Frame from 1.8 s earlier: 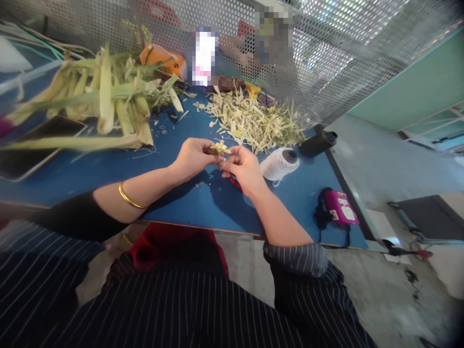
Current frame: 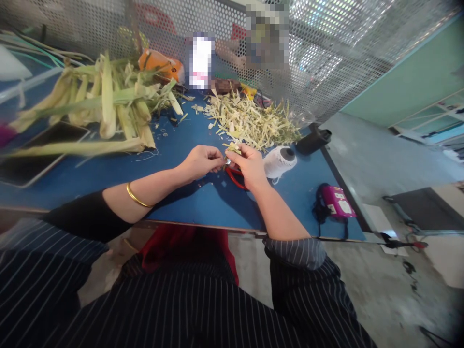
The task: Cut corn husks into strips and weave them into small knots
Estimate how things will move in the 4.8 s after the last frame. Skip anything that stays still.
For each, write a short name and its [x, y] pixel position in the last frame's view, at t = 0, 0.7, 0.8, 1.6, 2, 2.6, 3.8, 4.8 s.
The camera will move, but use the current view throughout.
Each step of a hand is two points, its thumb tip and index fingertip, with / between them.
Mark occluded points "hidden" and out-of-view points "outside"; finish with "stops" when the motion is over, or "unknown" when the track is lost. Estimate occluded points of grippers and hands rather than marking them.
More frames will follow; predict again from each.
small woven corn husk knot: [234, 149] [230, 153] [230, 152] [223, 156] [219, 148] [219, 149] hidden hidden
left hand: [226, 163]/[224, 166] [231, 163]/[229, 168] [233, 162]/[230, 168] [225, 161]/[224, 165] [221, 148]/[220, 154] [222, 151]/[219, 160] [216, 155]/[220, 157] unknown
right hand: [226, 150]/[229, 154] [230, 150]/[227, 153] [230, 150]/[229, 153] [228, 149]/[224, 157] [220, 140]/[221, 148] [222, 140]/[223, 148] [214, 164]/[214, 162] [213, 159]/[211, 156]

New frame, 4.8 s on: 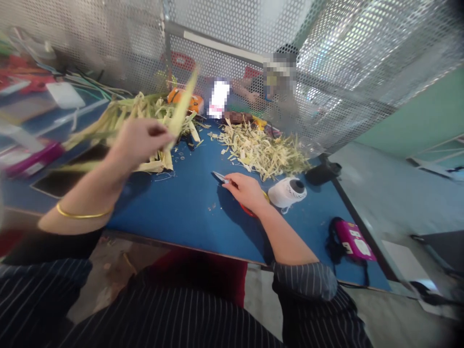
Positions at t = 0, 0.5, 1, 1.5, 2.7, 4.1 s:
pale tapered corn husk: hidden [238, 177] [234, 178] [232, 174] [210, 162] [211, 156]
right hand: [225, 184]/[223, 181] [237, 171]/[239, 175] [238, 173]/[238, 173] [265, 160]/[267, 156] [247, 199]/[244, 184] [231, 188]/[233, 182]

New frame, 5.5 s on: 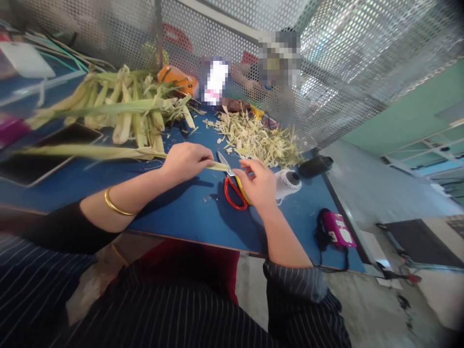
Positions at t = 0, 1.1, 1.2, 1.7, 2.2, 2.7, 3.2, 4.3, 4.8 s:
pale tapered corn husk: [212, 164] [207, 138] [209, 139] [215, 146] [207, 146] [226, 141] [210, 145] [217, 193] [222, 193]
left hand: [212, 161]/[210, 164] [213, 154]/[208, 161] [213, 156]/[208, 165] [217, 160]/[209, 168] [196, 127]/[192, 130] [200, 144]/[200, 133] [221, 174]/[221, 165] [222, 162]/[218, 162] [222, 168]/[217, 166]
right hand: [233, 171]/[235, 166] [213, 160]/[218, 155] [213, 163]/[216, 157] [218, 159]/[215, 163] [223, 159]/[223, 168] [234, 155]/[235, 165] [223, 158]/[221, 167] [216, 168]/[218, 166] [220, 170]/[223, 166]

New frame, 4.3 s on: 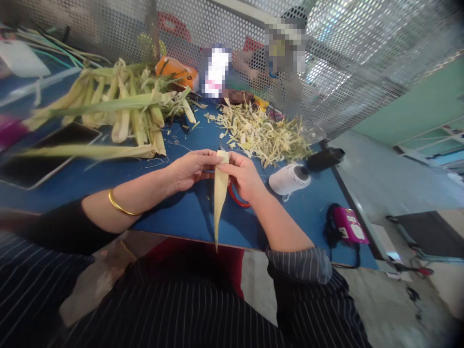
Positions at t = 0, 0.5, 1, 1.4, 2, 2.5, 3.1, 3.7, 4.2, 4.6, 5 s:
pale tapered corn husk: [220, 191] [226, 191] [211, 192] [216, 189] [214, 193] [211, 190] [209, 189] [209, 186] [207, 185] [207, 184] [205, 182]
left hand: [225, 159]/[221, 159] [226, 164]/[220, 162] [224, 166]/[213, 160] [220, 162]/[213, 157] [225, 158]/[220, 164] [222, 156]/[217, 162] [217, 153]/[214, 160] [214, 149]/[211, 156] [212, 148]/[209, 154] [210, 146]/[207, 153] [209, 141]/[205, 149]
right hand: [219, 165]/[221, 163] [223, 167]/[227, 163] [223, 163]/[225, 161] [227, 159]/[228, 158] [223, 160]/[226, 162] [220, 161]/[224, 164] [220, 161]/[223, 166] [218, 164]/[222, 167] [217, 165]/[222, 169] [214, 168]/[219, 172] [210, 171]/[216, 175]

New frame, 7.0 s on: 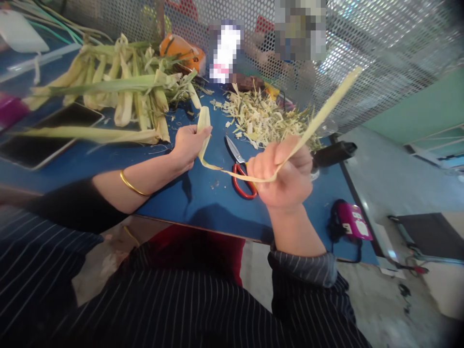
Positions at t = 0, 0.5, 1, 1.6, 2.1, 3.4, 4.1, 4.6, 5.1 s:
pale tapered corn husk: [204, 138] [202, 139] [223, 176] [226, 181] [221, 188] [216, 184] [208, 181] [208, 179] [209, 177]
thin corn husk strip: [284, 165] [228, 163] [208, 172] stops
left hand: [212, 128]/[210, 136] [211, 123]/[208, 133] [242, 163]/[231, 169] [237, 153]/[223, 149] [235, 154]/[228, 154] [231, 149]/[227, 156] [225, 145]/[222, 152] [222, 143]/[220, 149] [219, 139]/[218, 146]
right hand: [294, 164]/[273, 166] [227, 155]/[232, 152] [238, 145]/[241, 146] [230, 150]/[236, 152] [232, 149]/[234, 153] [231, 151]/[234, 155] [228, 153]/[233, 155] [225, 157]/[229, 159] [220, 162]/[225, 164]

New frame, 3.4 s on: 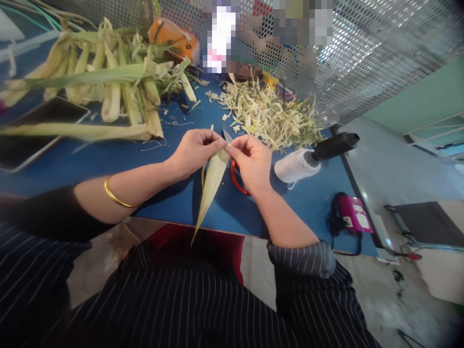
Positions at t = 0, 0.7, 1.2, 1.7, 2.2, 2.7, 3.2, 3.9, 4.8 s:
pale tapered corn husk: [212, 181] [204, 178] [204, 177] [205, 174] [206, 169] [222, 158] [215, 156] [209, 145] [196, 125]
thin corn husk strip: hidden hidden hidden hidden hidden hidden hidden [254, 133] [277, 162]
left hand: [228, 143]/[223, 151] [221, 139]/[218, 147] [218, 137]/[216, 144] [215, 133]/[214, 140] [217, 128]/[216, 136] [228, 144]/[226, 148] [222, 140]/[218, 145] [213, 135]/[209, 139] [198, 121]/[196, 125]
right hand: [227, 146]/[231, 150] [224, 148]/[230, 150] [221, 152]/[225, 154] [216, 157]/[221, 160] [212, 160]/[217, 160] [229, 146]/[232, 152] [220, 152]/[225, 153] [225, 151]/[226, 151] [274, 159]/[254, 158]

